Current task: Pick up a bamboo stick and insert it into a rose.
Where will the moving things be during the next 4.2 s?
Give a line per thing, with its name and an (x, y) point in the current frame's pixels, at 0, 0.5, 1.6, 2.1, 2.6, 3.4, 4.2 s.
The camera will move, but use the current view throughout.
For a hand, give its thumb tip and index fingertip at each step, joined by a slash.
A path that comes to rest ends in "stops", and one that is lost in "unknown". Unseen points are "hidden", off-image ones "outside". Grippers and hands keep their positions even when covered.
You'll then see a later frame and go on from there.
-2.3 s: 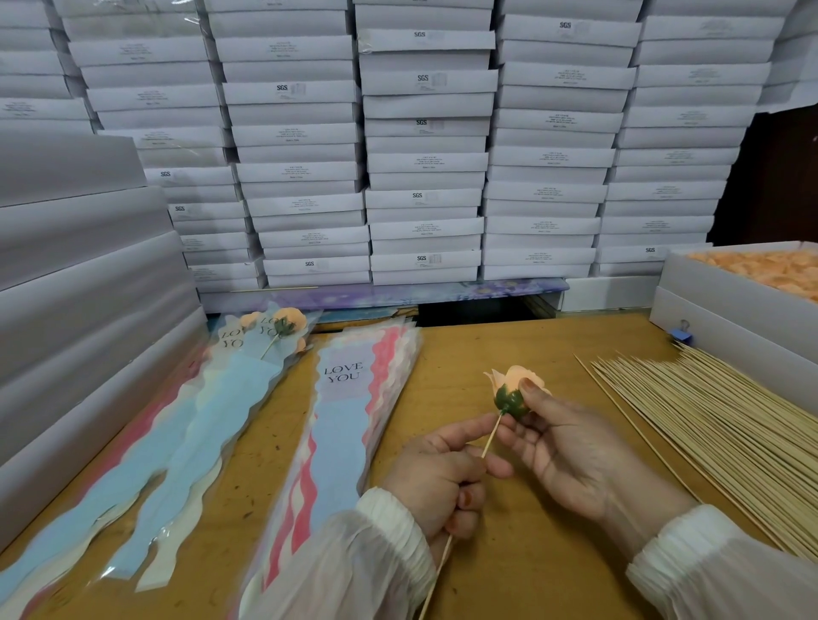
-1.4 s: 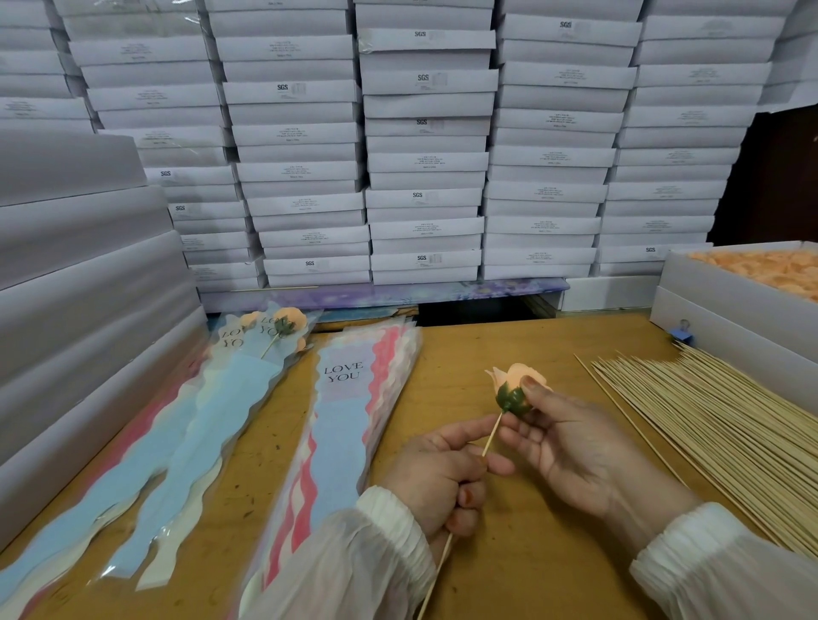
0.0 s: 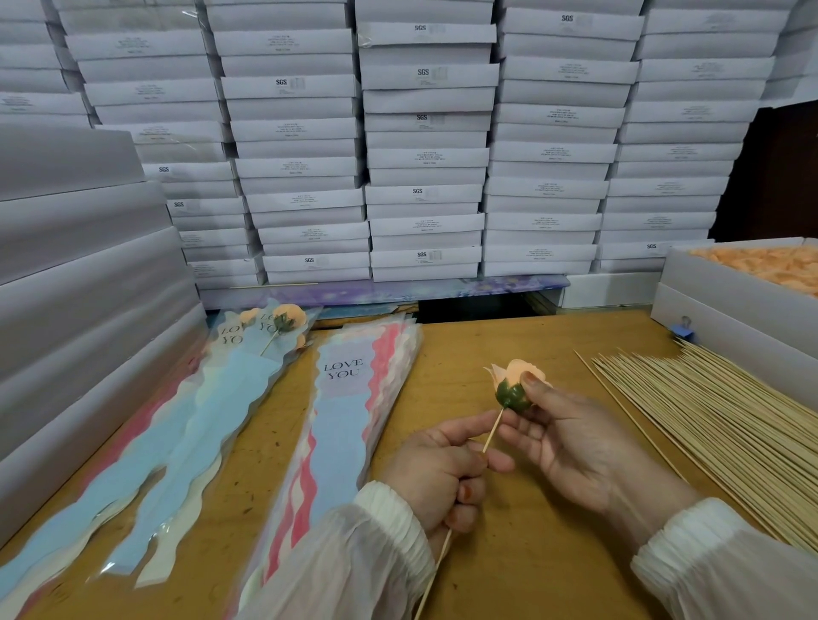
peach rose head: (516, 385) (516, 384) (512, 385) (506, 386) (450, 347) (461, 333) (463, 315)
thin bamboo stick: (458, 510) (457, 509) (457, 511) (459, 511) (469, 495) (486, 485) (499, 466)
left hand: (481, 464)/(507, 421) (484, 464)/(508, 422) (483, 464)/(505, 424) (482, 459)/(503, 423) (461, 407)/(457, 379) (477, 435)/(502, 439) (443, 408)/(435, 406)
right hand: (514, 377)/(502, 384) (514, 379)/(501, 386) (509, 380)/(498, 385) (505, 383)/(493, 384) (479, 454)/(482, 470) (469, 475)/(479, 482) (484, 468)/(481, 477)

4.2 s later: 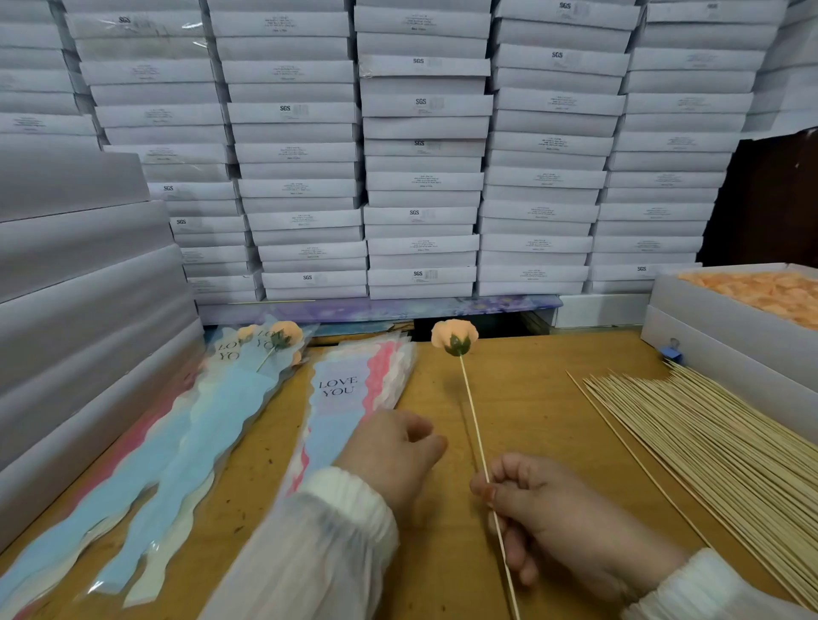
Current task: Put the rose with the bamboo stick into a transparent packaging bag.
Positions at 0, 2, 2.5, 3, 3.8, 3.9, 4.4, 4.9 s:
peach rose head: (455, 336) (457, 359) (453, 345) (450, 342) (466, 311) (513, 273) (477, 277) (493, 286)
thin bamboo stick: (488, 486) (492, 497) (511, 487) (514, 485) (521, 468) (527, 442) (503, 437) (509, 437)
clear packaging bag with blue LOVE YOU insert: (326, 445) (350, 519) (425, 539) (507, 561) (482, 572) (486, 577) (486, 579) (475, 591)
left hand: (434, 428)/(427, 425) (350, 424)/(351, 439) unknown
right hand: (474, 488)/(471, 497) (476, 484)/(471, 493) (484, 464)/(485, 470) (488, 465)/(482, 468) (502, 451)/(491, 451) (513, 428)/(503, 426) (486, 424)/(482, 420) (494, 421)/(493, 423)

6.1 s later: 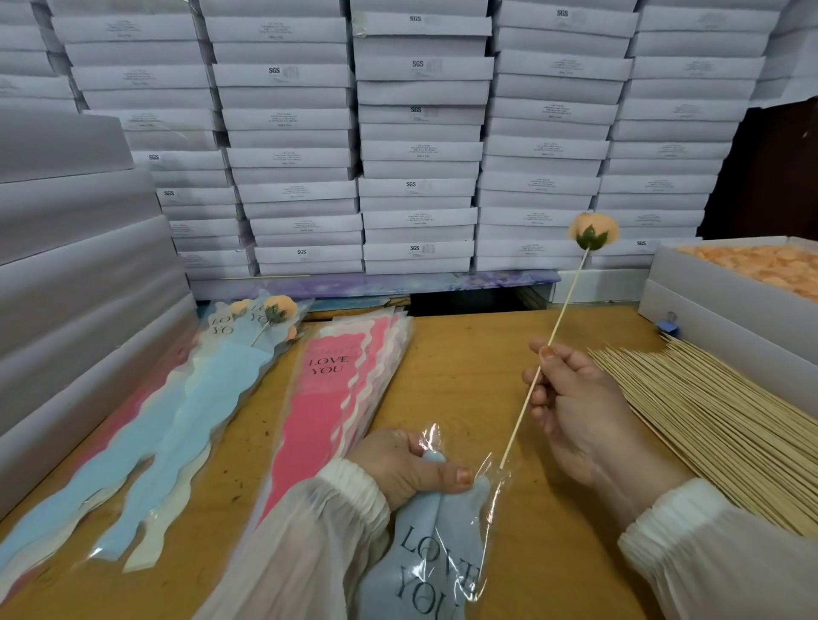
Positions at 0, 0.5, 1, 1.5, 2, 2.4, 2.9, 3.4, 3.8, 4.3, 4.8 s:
peach rose head: (593, 230) (612, 245) (639, 269) (600, 265) (560, 227) (501, 230) (476, 262) (461, 256) (512, 278) (550, 337) (517, 368)
thin bamboo stick: (543, 359) (539, 359) (552, 360) (537, 366) (521, 358) (491, 391) (499, 440) (498, 431) (509, 450) (532, 487) (522, 507)
clear packaging bag with blue LOVE YOU insert: (426, 575) (436, 574) (448, 578) (454, 581) (458, 577) (476, 574) (488, 567) (495, 556) (494, 560) (510, 561) (502, 557)
left hand: (481, 486)/(439, 470) (478, 467)/(464, 467) (491, 477)/(467, 459) (497, 480)/(458, 466) (495, 470)/(478, 463) (503, 471)/(488, 467) (507, 459)/(491, 448) (514, 455)/(504, 446) (525, 473)/(509, 447) (546, 496)/(525, 473) (520, 452)/(500, 444)
right hand: (537, 348)/(524, 341) (532, 351)/(521, 344) (544, 351)/(536, 345) (532, 351)/(523, 348) (508, 361)/(500, 359) (481, 393)/(473, 389) (484, 394)/(477, 391) (479, 398)/(466, 392) (502, 372)/(490, 368) (533, 339)/(523, 336) (514, 356)/(501, 346)

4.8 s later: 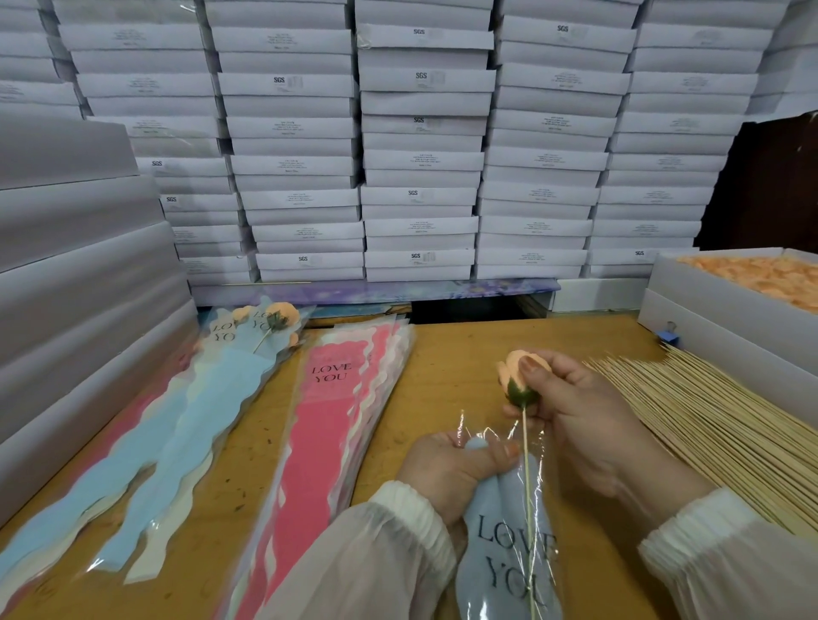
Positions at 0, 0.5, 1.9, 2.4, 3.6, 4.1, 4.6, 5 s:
peach rose head: (523, 377) (502, 403) (512, 415) (497, 417) (422, 374) (435, 346) (401, 331) (417, 308)
thin bamboo stick: (529, 518) (527, 545) (525, 559) (519, 556) (485, 493) (487, 454) (454, 441) (460, 413)
clear packaging bag with blue LOVE YOU insert: (509, 569) (520, 565) (517, 558) (514, 558) (490, 524) (500, 498) (472, 493) (480, 470)
left hand: (526, 462)/(505, 453) (521, 447)/(504, 445) (507, 461)/(508, 459) (514, 442)/(508, 443) (439, 381)/(456, 376) (486, 434)/(500, 431) (442, 403)/(441, 387) (486, 441)/(485, 416)
right hand: (520, 366)/(506, 355) (508, 383)/(486, 383) (507, 387)/(516, 407) (493, 395)/(493, 412) (473, 537)/(439, 510) (471, 493)/(459, 479) (480, 521)/(489, 524) (471, 473)/(492, 483)

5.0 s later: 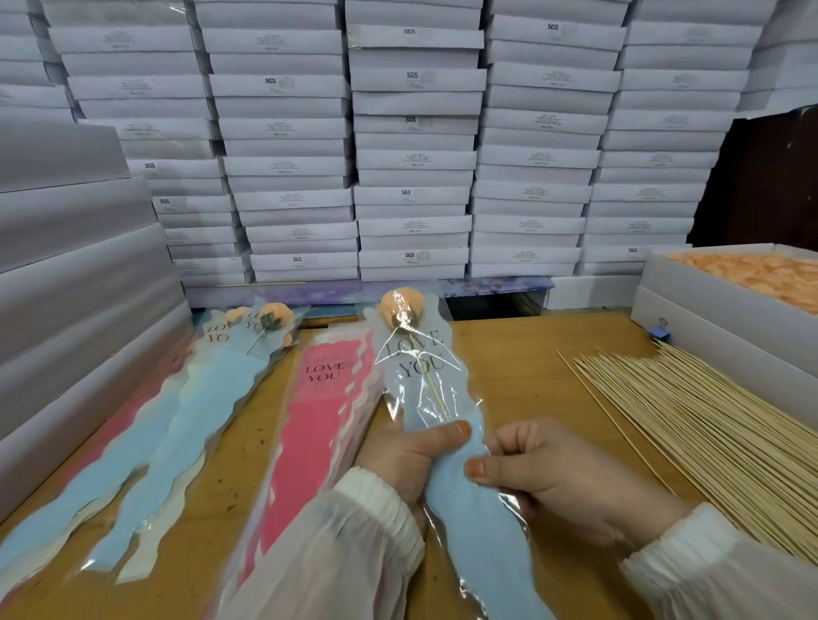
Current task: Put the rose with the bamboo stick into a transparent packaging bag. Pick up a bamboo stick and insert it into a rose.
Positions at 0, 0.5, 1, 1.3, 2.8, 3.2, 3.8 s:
peach rose head: (401, 308) (383, 295) (429, 271) (403, 264) (250, 307) stops
thin bamboo stick: (444, 412) (423, 403) (452, 383) (433, 376) (213, 371) stops
clear packaging bag with blue LOVE YOU insert: (460, 467) (445, 463) (460, 432) (449, 433) (179, 424) (182, 415) (165, 432)
thin bamboo stick: (643, 455) (643, 455) (643, 455) (643, 455) (643, 455) (643, 455) (629, 439)
left hand: (474, 439)/(474, 414) (450, 425)/(446, 408) (490, 440)/(481, 433) (461, 424)/(459, 421) (66, 515)/(58, 490) (187, 442)/(147, 401) (504, 478)/(508, 450)
right hand: (459, 471)/(480, 480) (449, 515)/(466, 523) (464, 472)/(485, 482) (456, 513)/(460, 520) (478, 434)/(477, 443) (484, 438)/(487, 444) (588, 423)/(601, 427)

